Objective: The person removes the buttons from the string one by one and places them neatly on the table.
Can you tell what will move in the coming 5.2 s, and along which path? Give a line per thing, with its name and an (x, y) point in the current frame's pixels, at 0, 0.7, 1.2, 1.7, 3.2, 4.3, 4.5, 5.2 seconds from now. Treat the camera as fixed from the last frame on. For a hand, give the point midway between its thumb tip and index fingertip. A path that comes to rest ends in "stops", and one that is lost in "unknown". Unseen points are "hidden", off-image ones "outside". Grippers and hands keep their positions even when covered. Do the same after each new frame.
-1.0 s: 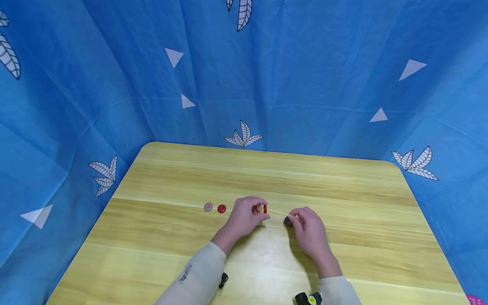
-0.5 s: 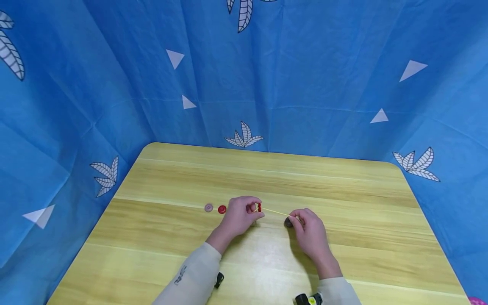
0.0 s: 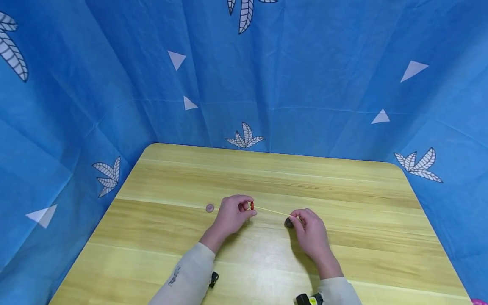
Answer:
red button: (252, 206) (239, 203) (228, 202) (221, 201) (195, 203) stops
left hand: (257, 207) (244, 204) (234, 203) (226, 202) (201, 203) (201, 205) (201, 206) (231, 196)

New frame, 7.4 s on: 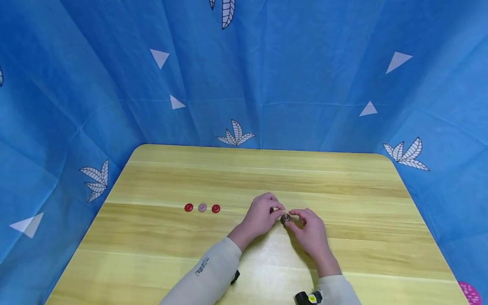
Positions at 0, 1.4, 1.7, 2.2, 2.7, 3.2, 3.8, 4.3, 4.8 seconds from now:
gray-brown button: (285, 219) (283, 220) (282, 220) (279, 219) (278, 217) (277, 218) (279, 217) (279, 214) (278, 211)
left hand: (286, 211) (284, 211) (283, 211) (281, 211) (280, 211) (279, 210) (271, 206) (267, 203) (275, 210)

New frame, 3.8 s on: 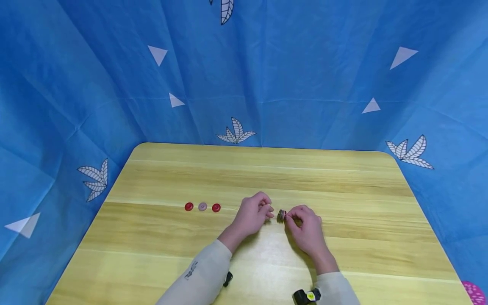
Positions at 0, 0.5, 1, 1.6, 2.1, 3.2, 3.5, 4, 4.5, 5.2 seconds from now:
gray-brown button: (280, 217) (280, 213) (279, 211) (277, 213) (276, 213) (268, 211) (266, 211) (259, 210) (252, 208) (245, 206)
left hand: (272, 205) (268, 203) (276, 210) (280, 212) (280, 213) (272, 211) (270, 211) (263, 209) (256, 208) (250, 207)

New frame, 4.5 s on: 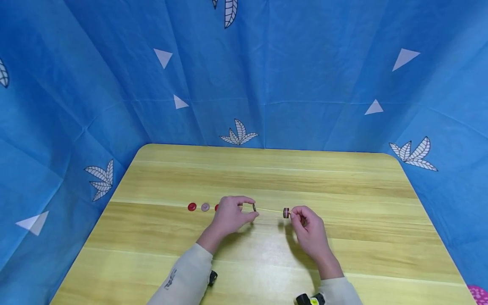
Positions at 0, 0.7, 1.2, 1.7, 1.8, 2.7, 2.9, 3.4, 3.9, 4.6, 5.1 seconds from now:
gray-brown button: (255, 208) (248, 207) (245, 209) (244, 211) (244, 210) (239, 211) (238, 211) (232, 210) (223, 209) (208, 206) (195, 205)
left hand: (259, 208) (252, 207) (251, 210) (249, 211) (249, 211) (243, 211) (243, 211) (237, 211) (227, 209) (214, 207) (202, 204)

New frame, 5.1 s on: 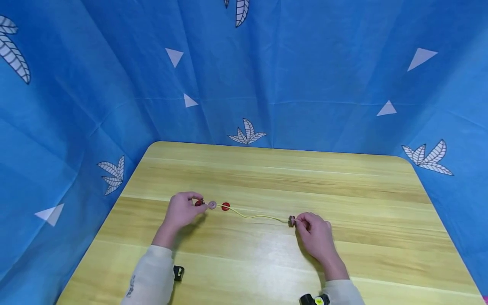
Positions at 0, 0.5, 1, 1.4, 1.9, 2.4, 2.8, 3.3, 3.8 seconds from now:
gray-brown button: (203, 202) (188, 203) stops
left hand: (209, 202) (193, 203) (191, 204) (192, 203) (214, 196) (245, 197) (275, 211) (286, 220) (287, 221)

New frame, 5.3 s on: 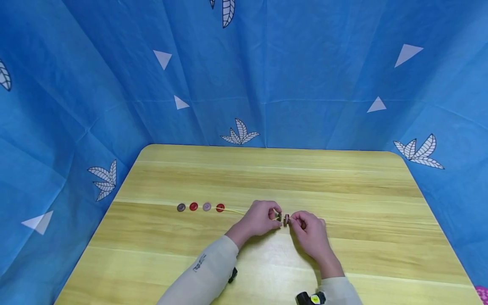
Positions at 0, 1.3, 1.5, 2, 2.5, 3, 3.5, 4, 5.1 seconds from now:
dark olive button: (279, 217) (262, 206) (257, 206) (245, 205) (240, 205) (232, 206) (223, 208) (213, 208) (207, 216)
left hand: (283, 218) (265, 207) (261, 207) (250, 207) (244, 206) (237, 207) (227, 207) (218, 209) (212, 217)

